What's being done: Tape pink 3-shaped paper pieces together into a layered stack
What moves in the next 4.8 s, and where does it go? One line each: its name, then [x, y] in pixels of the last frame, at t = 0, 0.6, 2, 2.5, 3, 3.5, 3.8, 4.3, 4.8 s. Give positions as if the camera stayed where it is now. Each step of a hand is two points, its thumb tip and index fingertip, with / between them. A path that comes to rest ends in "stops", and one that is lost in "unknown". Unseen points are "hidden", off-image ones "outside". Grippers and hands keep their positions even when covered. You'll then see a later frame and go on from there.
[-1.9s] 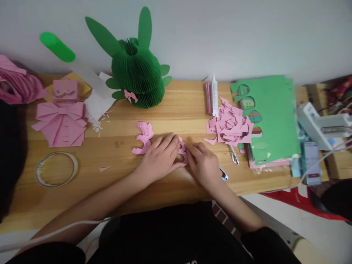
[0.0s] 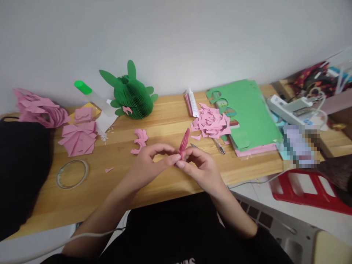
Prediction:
layered pink 3-shaped paper stack: [184, 145] [182, 151] [172, 150] [171, 151] [173, 146] [177, 137] [173, 134] stops
single pink 3-shaped paper piece: hidden hidden hidden hidden [139, 144] [162, 157] [162, 158] [162, 154] [161, 151]
left hand: [179, 156]/[177, 157] [175, 159]/[175, 158] [138, 150]/[140, 149] [136, 150]/[138, 149] [135, 151]/[135, 148] [160, 168]/[161, 167] [160, 167]/[161, 166] [161, 167]/[162, 165] [77, 183]/[80, 181]
right hand: [176, 162]/[180, 161] [183, 165]/[182, 161] [178, 156]/[175, 155] [174, 158]/[176, 158] [177, 149]/[179, 153] [179, 142]/[181, 145] [177, 138]/[179, 139] [176, 151]/[176, 149] [172, 168]/[169, 167]

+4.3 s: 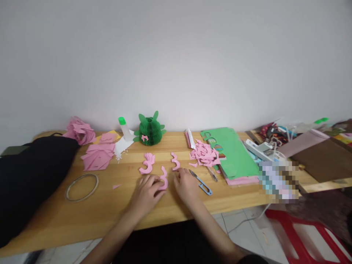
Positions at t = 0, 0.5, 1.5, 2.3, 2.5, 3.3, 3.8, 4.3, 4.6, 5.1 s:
thin roll of white tape: [82, 188] [84, 187] [165, 188] [184, 209] [184, 206] [186, 202] [191, 194] [176, 185] [175, 183] [179, 184]
left hand: [163, 189]/[164, 187] [85, 196]/[86, 196] [161, 204]/[164, 179] [180, 224]/[185, 206] [180, 221]/[184, 205] [181, 215]/[185, 201] [189, 201]/[189, 189] [177, 191]/[173, 175] [177, 189]/[174, 175] [181, 192]/[179, 177]
right hand: [177, 175]/[176, 174] [173, 190]/[170, 191] [177, 197]/[173, 194] [184, 219]/[180, 221] [183, 213]/[180, 217] [185, 206]/[183, 208] [190, 190]/[187, 193] [204, 190]/[200, 184] [206, 192]/[202, 188] [195, 189]/[194, 191]

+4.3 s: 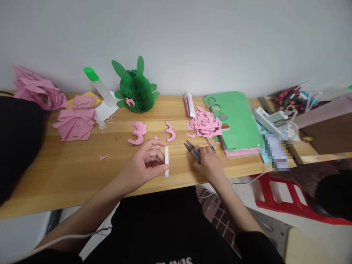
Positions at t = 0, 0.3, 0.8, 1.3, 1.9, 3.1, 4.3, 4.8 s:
thin roll of white tape: [166, 161] [165, 160] [169, 162] [169, 165] [170, 165] [77, 153] stops
blue-handled thread snips: [194, 153] [197, 154] [192, 159] [190, 159] [191, 159] [188, 153] [179, 150] [178, 152]
left hand: [169, 166]/[165, 149] [168, 165]/[165, 148] [173, 168]/[171, 152] [173, 172]/[172, 156] [173, 174]/[175, 153] [86, 157]/[89, 145] [164, 156]/[164, 158] [166, 157]/[166, 160]
right hand: [200, 161]/[196, 154] [202, 162]/[198, 158] [190, 165]/[188, 165] [187, 161]/[194, 173] [188, 161]/[202, 172] [187, 155]/[186, 162] [167, 158]/[170, 160] [169, 160]/[172, 163]

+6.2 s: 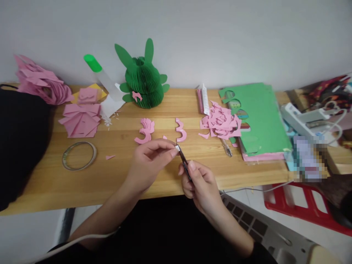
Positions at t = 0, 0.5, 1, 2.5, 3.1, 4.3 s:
blue-handled thread snips: [185, 163] [185, 165] [185, 166] [191, 179] [190, 180] [184, 158]
small white piece of tape: [178, 148] [177, 150] [177, 152] [182, 153] [184, 155] [158, 148]
left hand: [177, 152]/[175, 152] [177, 153]/[173, 153] [177, 155]/[173, 158] [172, 169]/[183, 156] [172, 167]/[184, 159] [156, 164]/[158, 149]
right hand: [190, 161]/[181, 175] [191, 161]/[182, 178] [190, 164]/[182, 183] [186, 181]/[197, 196] [186, 181]/[200, 195] [174, 163]/[176, 167]

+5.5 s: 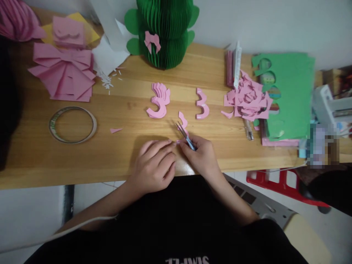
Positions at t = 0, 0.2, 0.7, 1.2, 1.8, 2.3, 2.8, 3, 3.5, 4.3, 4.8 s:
single pink 3-shaped paper piece: [183, 128] [183, 128] [183, 127] [184, 130] [197, 141] stops
blue-handled thread snips: [187, 137] [187, 137] [188, 136] [190, 135] [249, 144] [265, 142] [265, 144] [264, 144] [244, 152] [240, 150] [240, 150]
small white piece of tape: hidden hidden hidden hidden [219, 148] [235, 145] [236, 148] [236, 147] [242, 129] [238, 133] [237, 132]
left hand: [172, 161]/[176, 160] [173, 160]/[176, 160] [181, 165]/[177, 157] [180, 162]/[179, 156] [215, 149]/[217, 152] [225, 145]/[232, 147] [232, 145]/[231, 149] [232, 145]/[231, 150] [239, 127]/[233, 134] [238, 132]/[237, 137] [235, 131]/[236, 138]
right hand: [180, 142]/[180, 147] [180, 142]/[180, 147] [180, 142]/[181, 145] [185, 143]/[185, 143] [236, 152]/[221, 152] [242, 150]/[236, 154] [240, 152]/[239, 156] [239, 152]/[235, 156] [255, 151]/[227, 160] [251, 153]/[227, 166] [251, 153]/[226, 168]

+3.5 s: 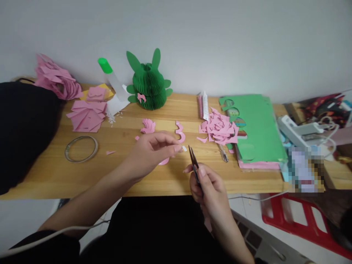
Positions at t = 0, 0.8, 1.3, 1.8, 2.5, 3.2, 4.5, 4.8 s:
blue-handled thread snips: [196, 167] [191, 165] [190, 165] [190, 165] [188, 165] [192, 173] [190, 183] [189, 185]
small white piece of tape: [184, 149] [183, 151] [182, 151] [182, 152] [179, 151] [181, 157] [185, 150] [187, 153]
left hand: [181, 148]/[180, 153] [183, 151]/[182, 154] [181, 150]/[181, 155] [182, 151]/[181, 156] [179, 154]/[178, 155] [179, 162]/[178, 158] [180, 169]/[185, 152] [178, 173]/[187, 156]
right hand: [198, 165]/[187, 175] [193, 166]/[185, 180] [192, 166]/[184, 181] [193, 166]/[185, 181] [188, 172]/[184, 182] [186, 179]/[185, 180] [186, 187]/[190, 184] [187, 191]/[192, 188]

